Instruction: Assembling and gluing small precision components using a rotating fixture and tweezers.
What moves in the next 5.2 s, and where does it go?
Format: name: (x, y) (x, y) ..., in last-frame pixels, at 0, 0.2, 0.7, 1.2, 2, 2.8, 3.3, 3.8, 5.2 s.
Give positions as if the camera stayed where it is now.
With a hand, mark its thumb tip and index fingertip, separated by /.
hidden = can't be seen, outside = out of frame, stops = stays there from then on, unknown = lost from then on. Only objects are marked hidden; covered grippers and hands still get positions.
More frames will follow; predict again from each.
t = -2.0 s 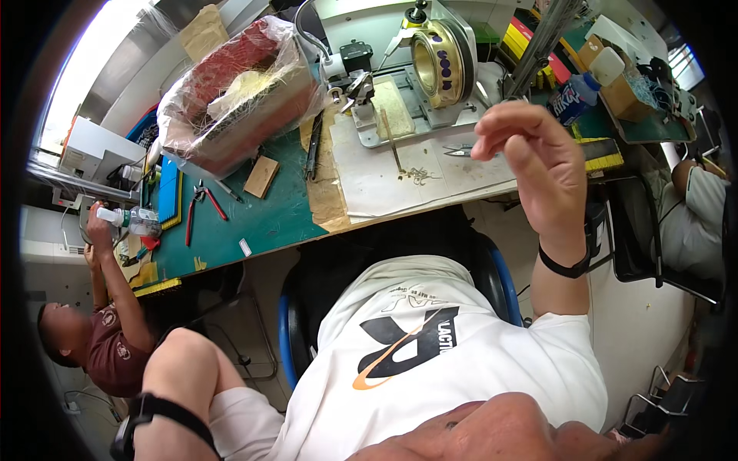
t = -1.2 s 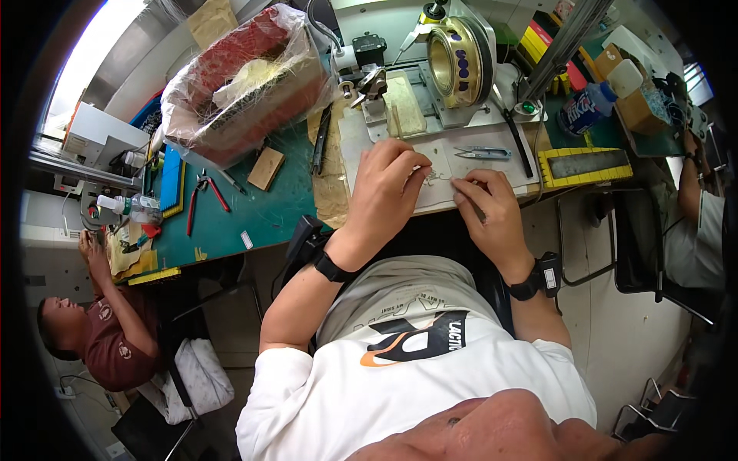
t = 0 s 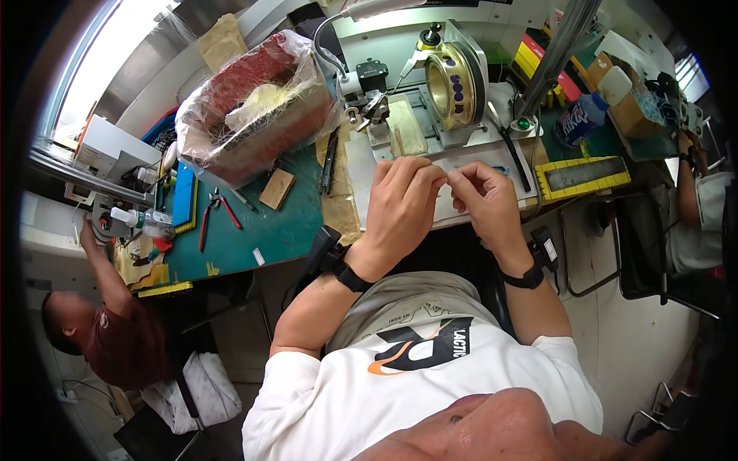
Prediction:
tiny metal component: (446, 176) (442, 164) (397, 102) (390, 91) (389, 93) stops
left hand: (440, 179)/(440, 170) (420, 122)/(402, 109) (381, 73)/(380, 81) (382, 90)/(378, 86) (382, 90)/(375, 88) (365, 116)/(373, 120) (364, 117)/(374, 121) (363, 113)/(366, 121) (362, 110)/(355, 116)
right hand: (450, 175)/(449, 182) (440, 164)/(442, 172) (397, 105)/(394, 119) (394, 90)/(393, 103) (391, 94)/(390, 104) (391, 91)/(397, 100) (394, 92)/(394, 101) (390, 92)/(392, 100) (550, 90)/(537, 90)

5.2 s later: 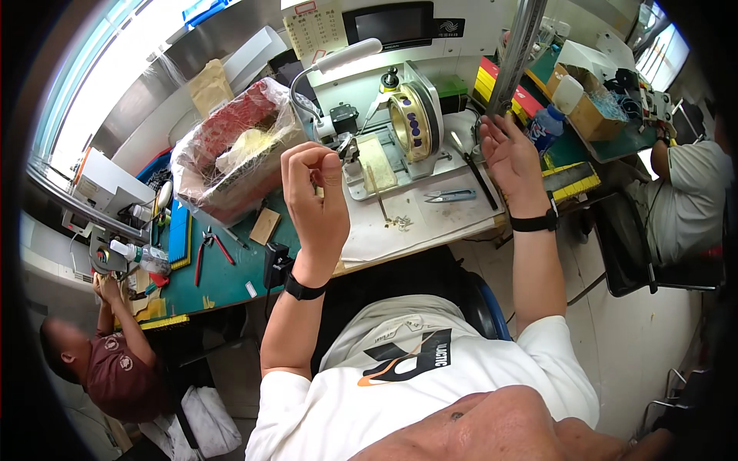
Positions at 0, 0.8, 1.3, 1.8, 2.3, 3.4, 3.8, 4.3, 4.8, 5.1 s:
left hand: (334, 153)/(329, 158) (386, 187)/(390, 175) (367, 141)/(360, 135) (398, 132)/(396, 126) (324, 124)/(330, 132) (328, 134)/(343, 114) (343, 130)/(346, 129) (350, 140)/(351, 134) (337, 123)/(339, 122) (352, 129)/(360, 124)
right hand: (507, 111)/(495, 113) (444, 179)/(454, 163) (443, 120)/(441, 121) (412, 128)/(406, 124) (458, 119)/(447, 98) (372, 170)/(364, 163) (369, 143)/(360, 149) (370, 134)/(361, 145) (362, 140)/(359, 148) (361, 134)/(357, 140)

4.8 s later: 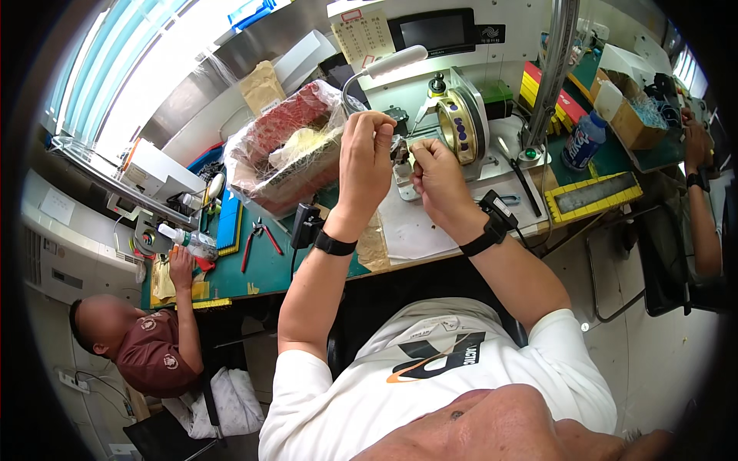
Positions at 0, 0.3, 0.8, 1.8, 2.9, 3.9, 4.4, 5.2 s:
left hand: (388, 124)/(390, 124) (404, 130)/(410, 126) (400, 128)/(403, 121) (407, 154)/(409, 149) unknown
right hand: (413, 142)/(410, 149) (412, 135)/(408, 141) (414, 145)/(413, 146) (441, 192)/(448, 196) (454, 199)/(460, 190) (508, 186)/(500, 179) (394, 342)/(375, 335) (553, 215)/(549, 209)

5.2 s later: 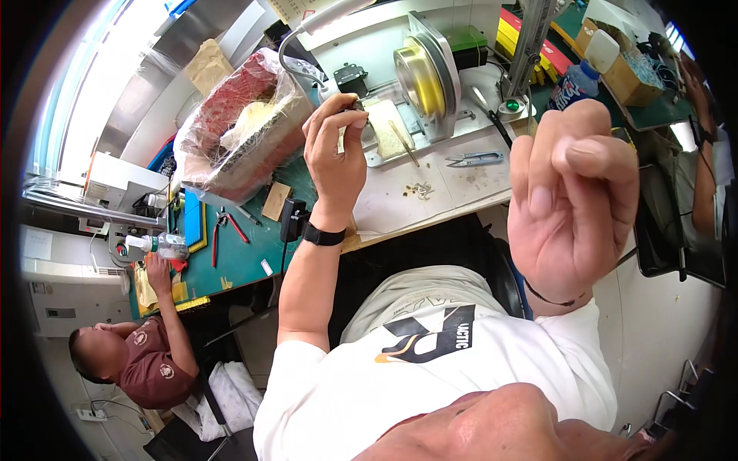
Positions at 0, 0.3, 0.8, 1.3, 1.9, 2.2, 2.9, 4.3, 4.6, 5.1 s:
blue-handled thread snips: (476, 159) (476, 159) (467, 163) (498, 134) (486, 131) (488, 137) (495, 157) (372, 128) (392, 150) (457, 168)
right hand: (553, 205)/(551, 204) (496, 146)/(487, 135) (475, 167)/(475, 151) (495, 143)/(493, 140) (488, 142)/(486, 133) (481, 144)/(483, 137) (478, 155)/(471, 151) (384, 114)/(377, 136) (401, 141)/(396, 159) (433, 157)/(432, 139)

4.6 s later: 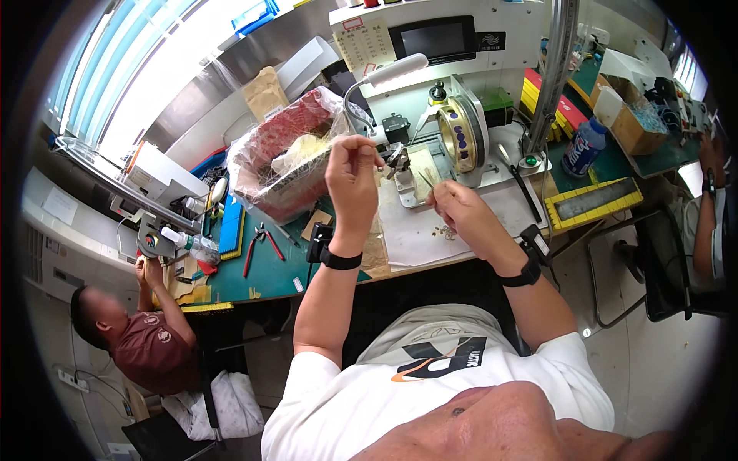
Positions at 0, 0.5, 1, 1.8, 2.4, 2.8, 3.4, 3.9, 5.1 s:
blue-handled thread snips: (432, 189) (480, 205) stops
white glue bottle: (608, 107) (608, 107) (608, 107) (608, 107) (608, 107) (608, 107) (642, 121) (502, 201) (495, 195)
tiny metal component: (405, 148) (405, 148) (407, 148) (411, 149) (441, 189) stops
left hand: (369, 144)/(373, 146) (250, 124)/(230, 112) (381, 164)/(383, 163) (375, 163)/(382, 175) (439, 193)/(436, 188) (434, 192)/(430, 190) stops
right hand: (436, 186)/(430, 201) (462, 202)/(463, 187) (413, 152)/(410, 149) (417, 144)/(416, 151) (446, 187)/(446, 191) (519, 155)/(521, 157) (630, 113)/(637, 114) (487, 206)/(508, 187) (484, 200)/(503, 182)

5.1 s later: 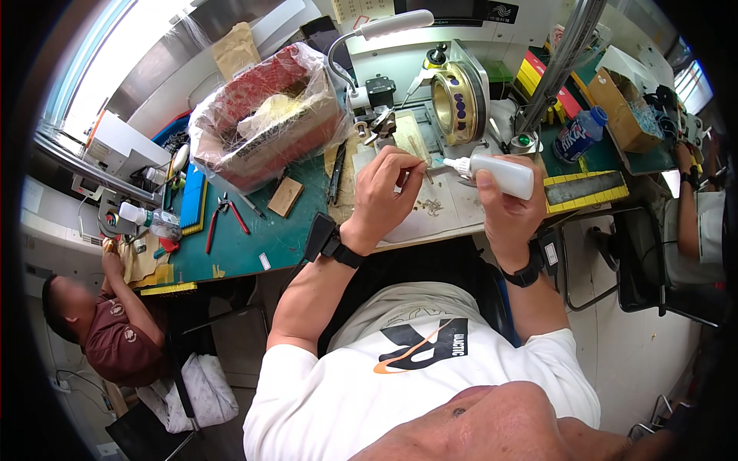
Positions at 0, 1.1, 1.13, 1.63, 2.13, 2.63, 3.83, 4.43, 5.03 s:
white glue bottle: (500, 175) (614, 100) stops
long black-handled tweezers: (502, 144) (502, 144) (502, 144) (514, 167) (551, 169) (497, 148) (460, 162) (542, 187) hidden
tiny metal component: (428, 165) (426, 163) (426, 163) (426, 164) (422, 161) (421, 159) (424, 156) (421, 155) (419, 146)
left hand: (423, 166)/(418, 165) (422, 165)/(417, 165) (423, 165)/(417, 165) (421, 165)/(417, 165) (418, 163)/(415, 158) (416, 162)/(417, 156) (419, 165)/(422, 159) (417, 158)/(416, 154) (415, 150)/(417, 146)
right hand: (477, 177)/(499, 160) (600, 95)/(614, 97) (600, 97)/(615, 100) (523, 178)/(511, 170) (585, 151)/(564, 147) (480, 144)/(486, 138) (447, 158)/(453, 157) (546, 185)/(540, 179) (496, 129)/(494, 113)

